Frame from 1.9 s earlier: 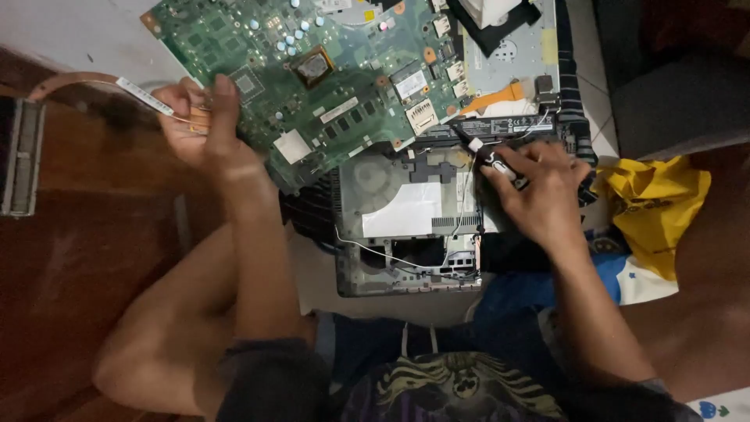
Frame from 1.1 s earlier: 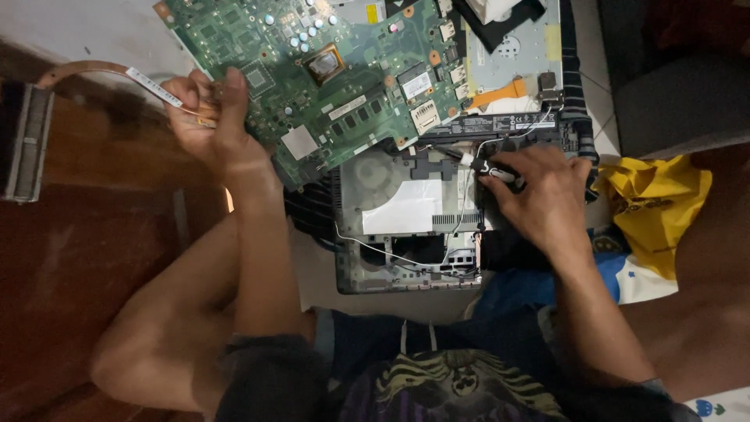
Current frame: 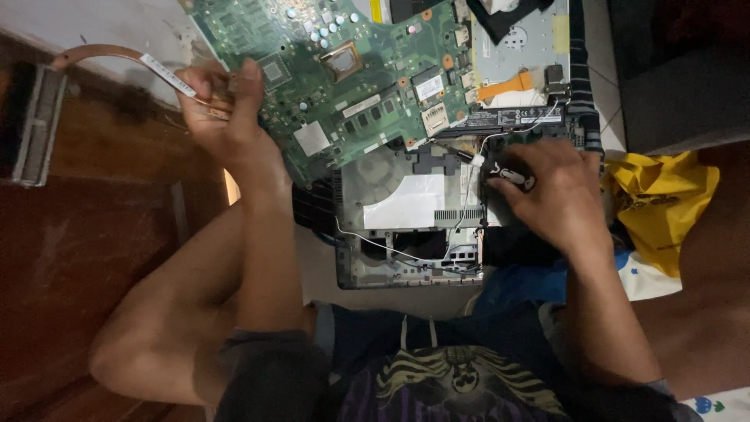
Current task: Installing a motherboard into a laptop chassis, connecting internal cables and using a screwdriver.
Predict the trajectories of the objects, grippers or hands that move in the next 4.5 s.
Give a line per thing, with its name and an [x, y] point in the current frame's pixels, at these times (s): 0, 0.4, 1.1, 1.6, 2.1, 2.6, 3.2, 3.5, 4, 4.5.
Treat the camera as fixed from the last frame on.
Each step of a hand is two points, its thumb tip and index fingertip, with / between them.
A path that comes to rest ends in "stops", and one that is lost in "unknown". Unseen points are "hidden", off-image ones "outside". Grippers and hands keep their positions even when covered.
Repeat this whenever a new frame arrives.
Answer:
green laptop motherboard: [337, 77] [433, 128] [450, 155] [446, 152] [443, 124] [450, 131] [458, 145] [466, 144] [470, 139] [474, 145]
copper heat pipe with finned heatsink: [108, 50] [241, 36] [497, 117] [492, 119] [521, 81] [527, 125] [534, 177] [547, 158] [547, 161] [546, 164]
left hand: [246, 68]/[215, 93] [353, 98]/[321, 102] [454, 153]/[428, 154] [460, 143]/[433, 141] [395, 124]/[405, 117] [390, 109]/[393, 118] [416, 148]/[416, 122] [418, 150]/[416, 123] [420, 137]/[418, 122] [429, 148]/[429, 126]
right hand: [501, 184]/[508, 154] [542, 149]/[534, 120] [530, 165]/[568, 104] [540, 165]/[537, 175] [568, 140]/[560, 149] [748, 118]/[721, 114] [622, 164]/[616, 88] [596, 130]/[638, 64] [595, 133]/[642, 70] [599, 122]/[636, 70]

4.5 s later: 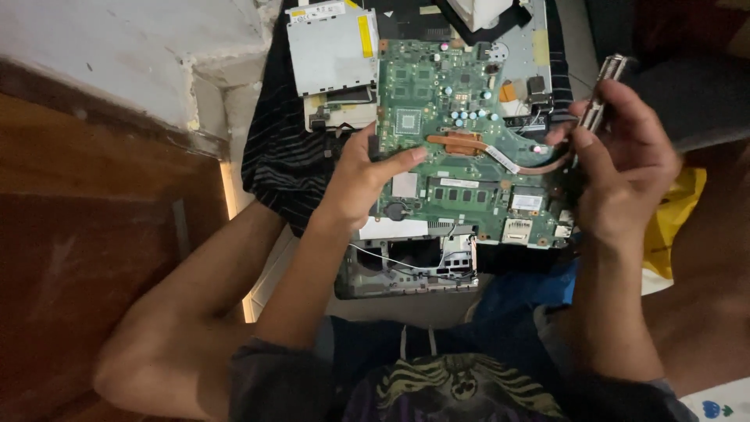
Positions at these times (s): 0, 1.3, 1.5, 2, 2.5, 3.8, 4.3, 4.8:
green laptop motherboard: [462, 155] [459, 162] [460, 160] [461, 160] [457, 160] [455, 162] [444, 153] [436, 151]
copper heat pipe with finned heatsink: [530, 171] [533, 180] [531, 178] [532, 176] [529, 176] [523, 182] [508, 171] [501, 164]
left hand: [419, 159]/[418, 138] [430, 158]/[430, 150] [431, 158]/[428, 148] [432, 157]/[428, 151] [428, 157]/[426, 149] [433, 158]/[428, 145] [422, 146]/[413, 134] [431, 148]/[372, 114]
right hand: [576, 131]/[606, 83] [590, 136]/[624, 104] [590, 133]/[637, 110] [589, 129]/[634, 108] [575, 135]/[597, 131] [561, 140]/[609, 100] [523, 164]/[541, 121] [523, 149]/[532, 130]

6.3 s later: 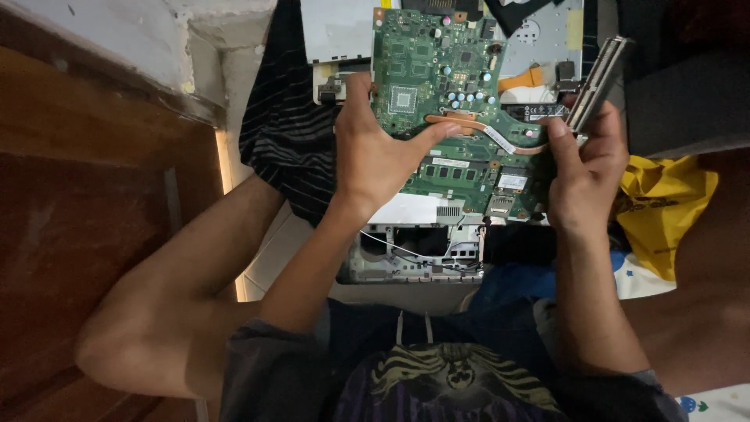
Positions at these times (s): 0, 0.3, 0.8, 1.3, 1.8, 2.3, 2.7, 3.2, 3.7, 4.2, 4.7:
green laptop motherboard: [455, 131] [455, 131] [456, 133] [456, 131] [446, 125] [466, 116] [461, 137] [426, 143] [382, 132] [420, 158] [420, 157]
copper heat pipe with finned heatsink: [523, 150] [523, 149] [522, 149] [521, 147] [516, 143] [536, 136] [530, 144] [496, 139] [445, 114] [488, 156] [484, 154]
left hand: [454, 127]/[394, 85] [454, 127]/[392, 84] [454, 129]/[396, 89] [456, 124]/[398, 83] [444, 121]/[387, 71] [394, 101]/[399, 67] [426, 141]/[418, 104] [392, 142]/[379, 120] [339, 136]/[321, 121] [389, 156]/[374, 138] [391, 159]/[377, 144]
right hand: [553, 124]/[568, 101] [549, 127]/[563, 96] [550, 127]/[553, 109] [590, 122]/[558, 94] [559, 121]/[552, 120] [588, 113]/[578, 120] [578, 116]/[572, 119] [581, 113]/[559, 96] [558, 165]/[558, 147] [500, 157]/[514, 133] [492, 160]/[501, 149]

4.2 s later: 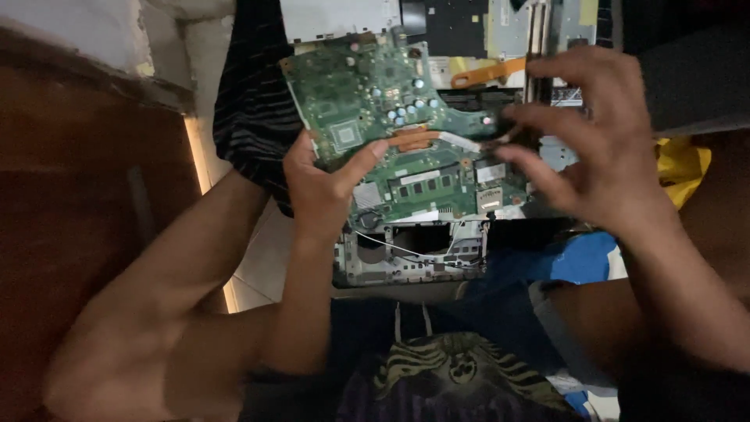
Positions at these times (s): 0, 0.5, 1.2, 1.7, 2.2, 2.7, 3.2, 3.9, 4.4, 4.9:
green laptop motherboard: [410, 150] [410, 150] [411, 152] [408, 153] [408, 154] [381, 137] [328, 116] [292, 107] [303, 106] [306, 108]
copper heat pipe with finned heatsink: [485, 147] [481, 144] [487, 148] [485, 151] [484, 151] [456, 123] [395, 85] [354, 61] [366, 64] [369, 67]
left hand: [376, 149]/[357, 129] [377, 153]/[361, 136] [382, 157]/[362, 143] [381, 158]/[361, 144] [379, 158]/[359, 145] [348, 141]/[325, 122] [290, 129]/[266, 115] [256, 126]/[223, 106] [266, 124]/[241, 114] [273, 114]/[245, 112]
right hand: [498, 147]/[515, 120] [489, 148]/[498, 137] [495, 149]/[508, 141] [493, 152]/[504, 142] [492, 152]/[502, 143] [561, 118]/[591, 85] [544, 178]/[544, 146] [496, 145]/[510, 117] [457, 130]/[461, 116] [458, 129]/[460, 124]

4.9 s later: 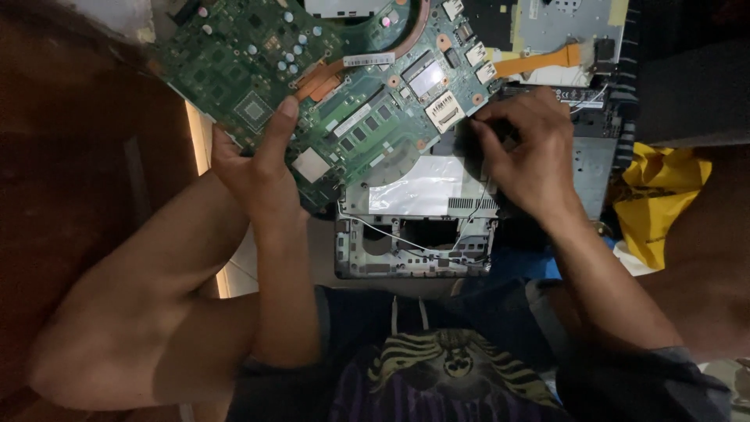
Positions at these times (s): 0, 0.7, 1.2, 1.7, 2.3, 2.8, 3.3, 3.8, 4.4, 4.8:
green laptop motherboard: [325, 93] [323, 91] [324, 92] [322, 93] [321, 94] [320, 94] [324, 94] [336, 97] [447, 157] [448, 158]
copper heat pipe with finned heatsink: [396, 54] [394, 52] [395, 53] [393, 54] [393, 55] [392, 55] [396, 57] [409, 61] [535, 135] [543, 149]
left hand: [290, 98]/[258, 93] [293, 100]/[255, 96] [289, 98]/[260, 100] [288, 101]/[256, 100] [287, 99]/[258, 105] [286, 101]/[256, 102] [290, 97]/[259, 102] [293, 115]/[269, 105] [422, 163]/[405, 142] [433, 177]/[417, 155]
right hand: [476, 125]/[479, 121] [465, 124]/[472, 121] [467, 122]/[469, 116] [469, 118]/[474, 112] [475, 115]/[478, 112] [476, 115]/[479, 111] [499, 120]/[510, 119] [515, 132]/[524, 122] [469, 173]/[479, 169] [470, 182]/[479, 176]

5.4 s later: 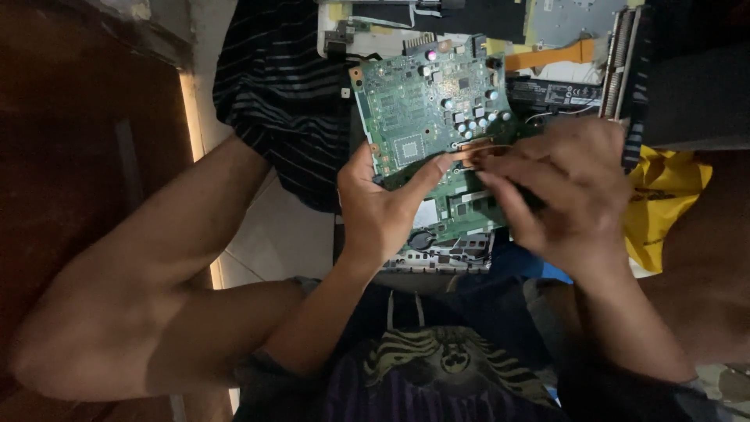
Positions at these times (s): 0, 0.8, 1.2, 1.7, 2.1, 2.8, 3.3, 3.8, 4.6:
green laptop motherboard: [457, 147] [453, 145] [454, 144] [456, 147] [463, 156] [419, 123] [340, 91] [300, 87] [303, 88]
copper heat pipe with finned heatsink: [553, 138] [546, 140] [549, 138] [545, 143] [561, 157] [501, 111] [427, 55] [389, 41] [392, 41]
left hand: [441, 165]/[423, 143] [440, 166]/[418, 158] [440, 165]/[419, 161] [444, 172]/[425, 155] [453, 183]/[435, 166] [383, 138]/[361, 122] [296, 112]/[259, 93] [254, 110]/[216, 95] [258, 109]/[223, 98]
right hand: [481, 176]/[490, 165] [452, 178]/[462, 170] [455, 173]/[463, 167] [481, 169]/[493, 163] [476, 175]/[488, 168] [637, 137]/[640, 135] [547, 133]/[545, 122] [508, 117]/[502, 109] [492, 113]/[491, 104]

